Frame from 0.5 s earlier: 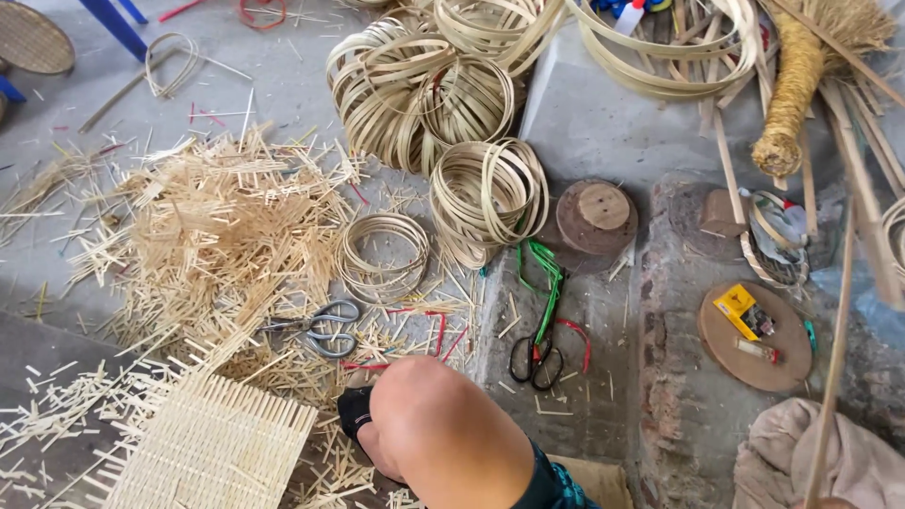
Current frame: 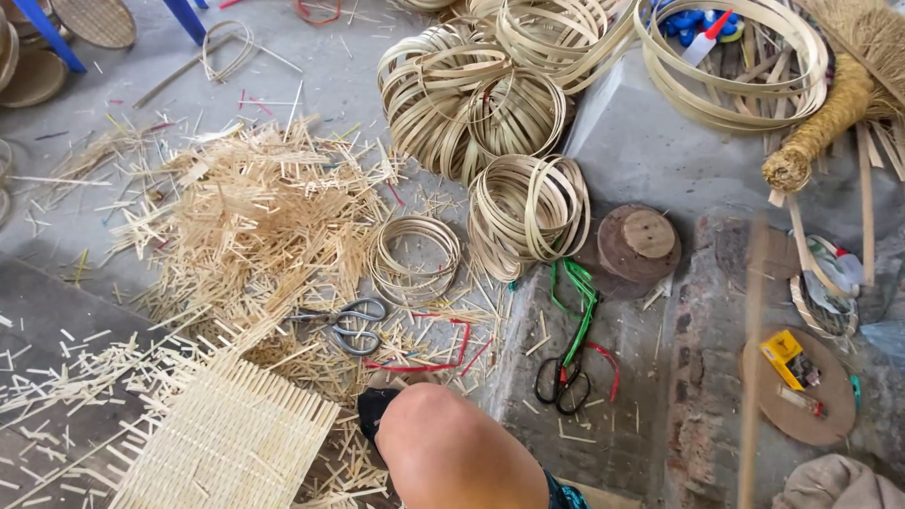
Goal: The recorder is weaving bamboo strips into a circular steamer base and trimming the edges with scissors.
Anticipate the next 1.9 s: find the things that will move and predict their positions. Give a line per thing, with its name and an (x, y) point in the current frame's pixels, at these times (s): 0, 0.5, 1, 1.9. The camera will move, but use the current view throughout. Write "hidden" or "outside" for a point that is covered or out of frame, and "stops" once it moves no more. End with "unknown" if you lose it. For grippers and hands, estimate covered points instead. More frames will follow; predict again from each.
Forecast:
long thin bamboo strip: hidden (502, 234) outside (211, 471)

